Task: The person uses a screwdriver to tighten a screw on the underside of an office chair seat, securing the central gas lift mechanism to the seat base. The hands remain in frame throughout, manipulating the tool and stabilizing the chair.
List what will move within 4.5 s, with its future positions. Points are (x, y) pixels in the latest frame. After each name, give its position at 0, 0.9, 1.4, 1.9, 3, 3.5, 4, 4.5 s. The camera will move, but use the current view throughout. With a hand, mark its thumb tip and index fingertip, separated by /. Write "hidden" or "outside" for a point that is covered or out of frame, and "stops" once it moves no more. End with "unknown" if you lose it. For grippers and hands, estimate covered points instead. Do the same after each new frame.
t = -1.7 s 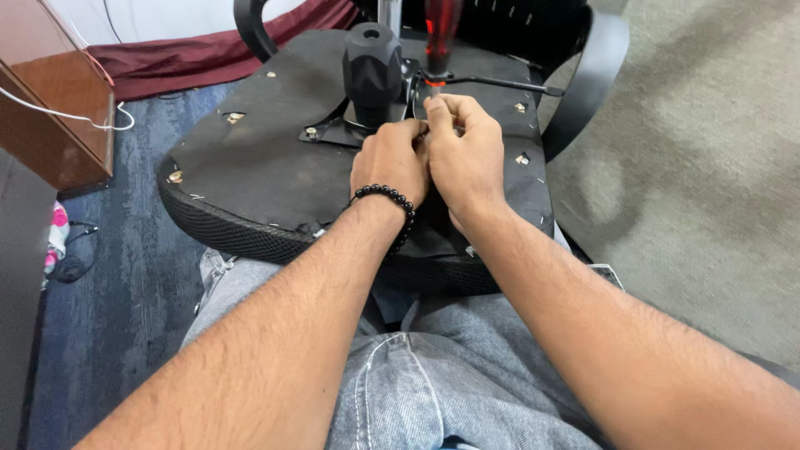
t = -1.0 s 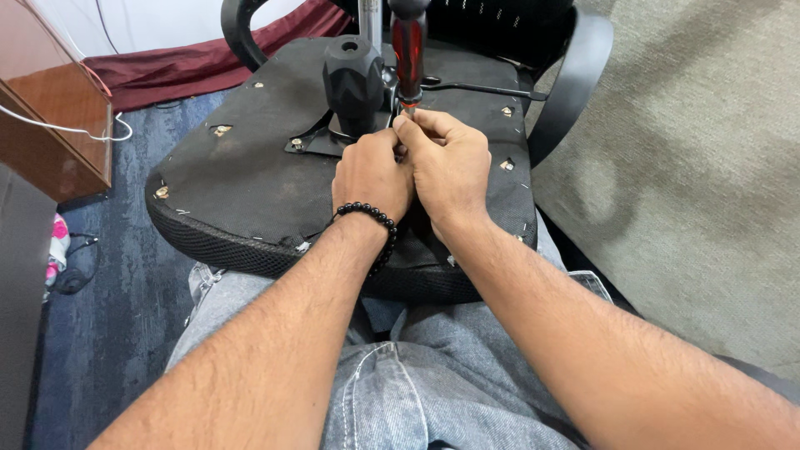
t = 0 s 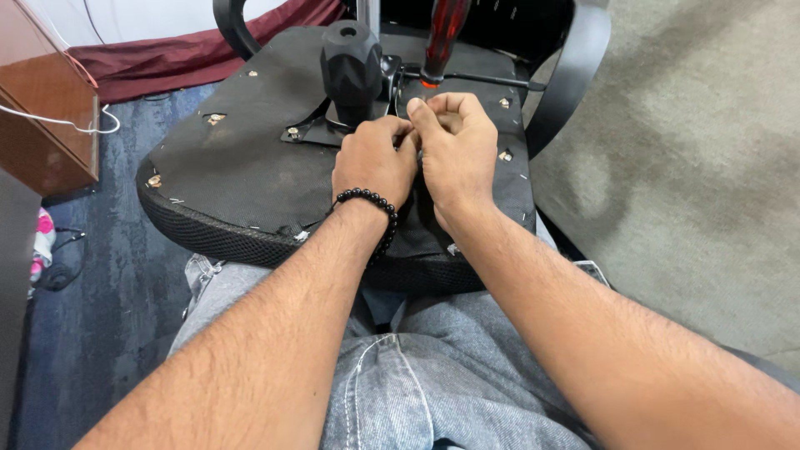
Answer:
red and black screwdriver: (432, 72) (426, 75) (419, 68) (434, 68) (452, 58) (451, 61) (434, 51) (437, 56)
left hand: (419, 134)/(412, 129) (417, 134)/(413, 135) (415, 132)/(408, 135) (414, 129)/(411, 129) (418, 130)/(420, 122) (420, 135)/(421, 124) (420, 135)/(424, 117) (425, 124)/(425, 115)
right hand: (415, 104)/(424, 107) (412, 105)/(406, 95) (411, 105)/(412, 104) (416, 107)/(427, 101) (431, 94)/(426, 85) (432, 90)/(421, 96) (420, 95)/(429, 92) (426, 95)/(421, 98)

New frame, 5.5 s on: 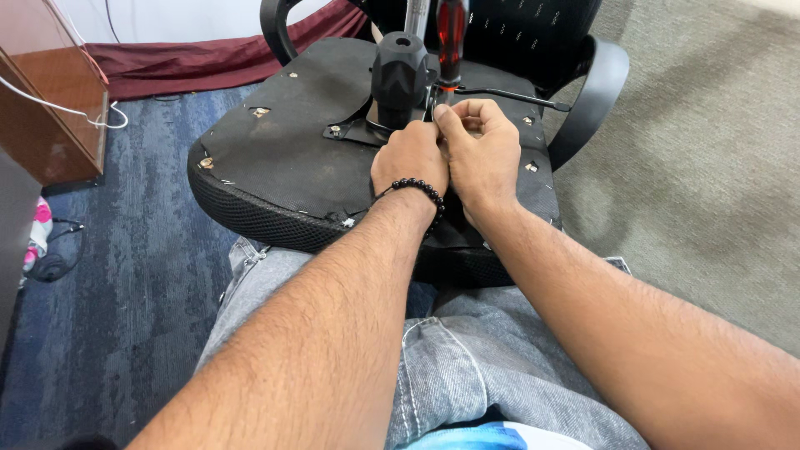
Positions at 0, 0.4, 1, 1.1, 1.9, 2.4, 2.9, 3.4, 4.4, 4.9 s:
red and black screwdriver: (449, 79) (452, 76) (469, 76) (468, 75) (467, 76) (476, 75) (471, 72) (464, 72) (476, 74) (466, 76)
right hand: (440, 108)/(444, 115) (447, 102)/(441, 109) (453, 105)/(444, 110) (450, 109)/(459, 104) (450, 114)/(458, 114) (452, 114)/(462, 109) (454, 108)/(449, 109) (453, 110)/(451, 113) (457, 107)/(445, 107) (448, 110)/(458, 114)

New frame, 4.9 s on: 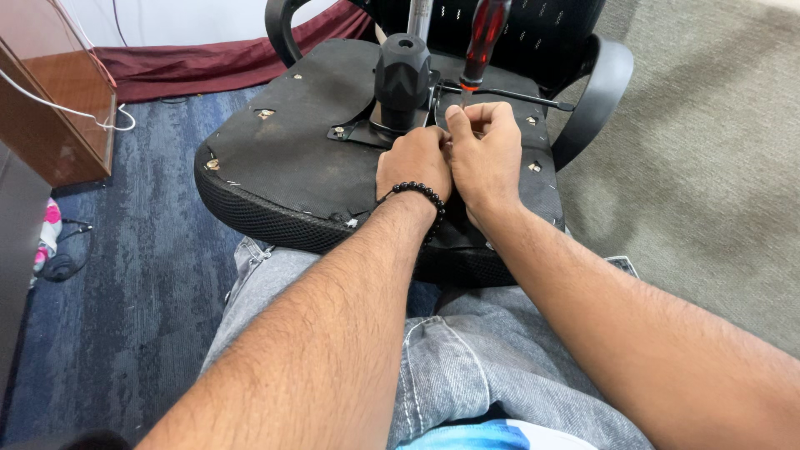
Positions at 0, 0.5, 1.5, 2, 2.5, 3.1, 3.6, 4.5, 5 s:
red and black screwdriver: (471, 77) (488, 76) (454, 72) (474, 74) (470, 70) (468, 71) (466, 74) (494, 74) (485, 70)
right hand: (453, 111)/(463, 115) (461, 114)/(474, 113) (450, 112)/(445, 114) (455, 103)/(460, 108) (457, 98)/(447, 105) (456, 100)/(444, 109) (453, 105)/(455, 111) (471, 107)/(466, 110) (467, 105)/(457, 103)

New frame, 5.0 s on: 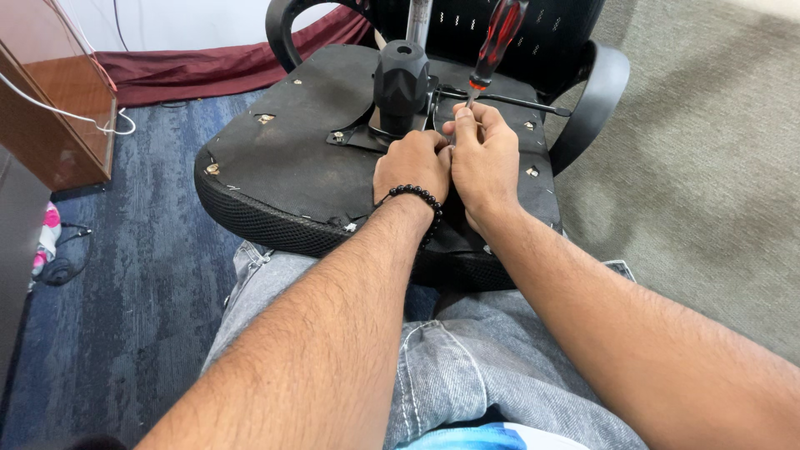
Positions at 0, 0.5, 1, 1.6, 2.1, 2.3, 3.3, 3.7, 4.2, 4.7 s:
red and black screwdriver: (480, 77) (477, 79) (479, 76) (475, 73) (473, 86) (484, 79) (461, 73) (469, 73) (472, 83) (495, 83)
right hand: (463, 112)/(453, 109) (458, 111)/(452, 118) (465, 112)/(463, 112) (452, 110)/(455, 112) (452, 115)/(447, 125) (459, 112)/(449, 117) (449, 116)/(448, 122) (458, 113)/(448, 118) (454, 103)/(443, 120) (468, 107)/(458, 115)

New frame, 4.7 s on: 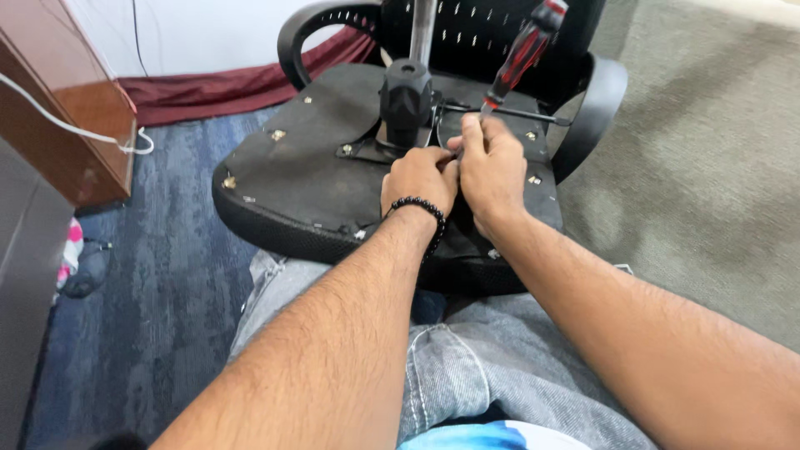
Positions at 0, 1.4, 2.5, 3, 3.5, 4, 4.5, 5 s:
red and black screwdriver: (495, 94) (477, 79) (474, 88) (475, 82) (458, 87) (457, 88) (466, 102) (467, 103)
left hand: (457, 165)/(452, 159) (450, 159)/(449, 155) (452, 151)/(450, 156) (451, 154)/(451, 157) (443, 149)/(444, 165) stops
right hand: (470, 118)/(460, 126) (460, 125)/(457, 124) (452, 132)/(452, 127) (459, 127)/(450, 124) (445, 129)/(445, 117) (446, 126)/(444, 128) (449, 122)/(438, 121) (446, 125)/(443, 114)

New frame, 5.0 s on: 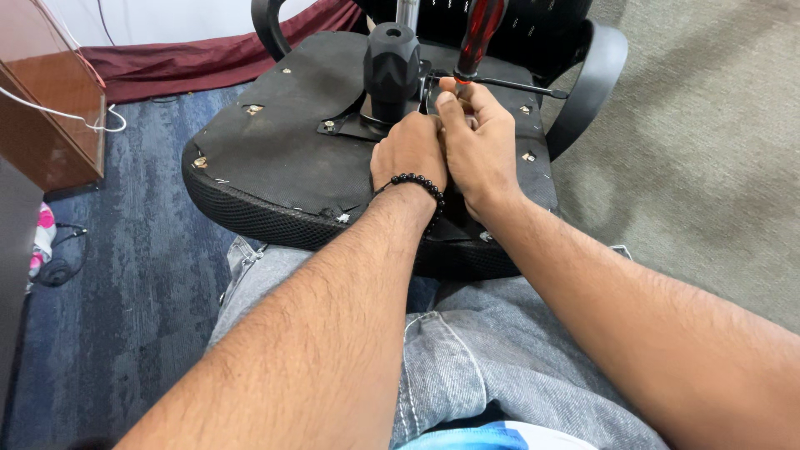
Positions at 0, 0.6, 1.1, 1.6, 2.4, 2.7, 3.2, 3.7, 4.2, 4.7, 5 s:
red and black screwdriver: (465, 71) (462, 70) (493, 75) (464, 63) (460, 70) (454, 72) (443, 70) (456, 70) (480, 73) (452, 64) (457, 63)
left hand: (438, 127)/(443, 136) (439, 131)/(441, 144) (454, 128)/(451, 128) (447, 128)/(446, 137) (438, 126)/(439, 143) (439, 127)/(441, 142) (436, 129)/(432, 146) (440, 125)/(438, 140) (455, 132)/(440, 133) (439, 130)/(438, 141) (436, 131)/(437, 142)
right hand: (442, 96)/(439, 84) (444, 99)/(438, 90) (459, 96)/(463, 101) (447, 98)/(452, 103) (440, 104)/(448, 109) (440, 97)/(430, 95) (435, 103)/(430, 95) (440, 102)/(443, 99) (453, 97)/(460, 106) (447, 100)/(443, 94) (445, 99)/(437, 94)

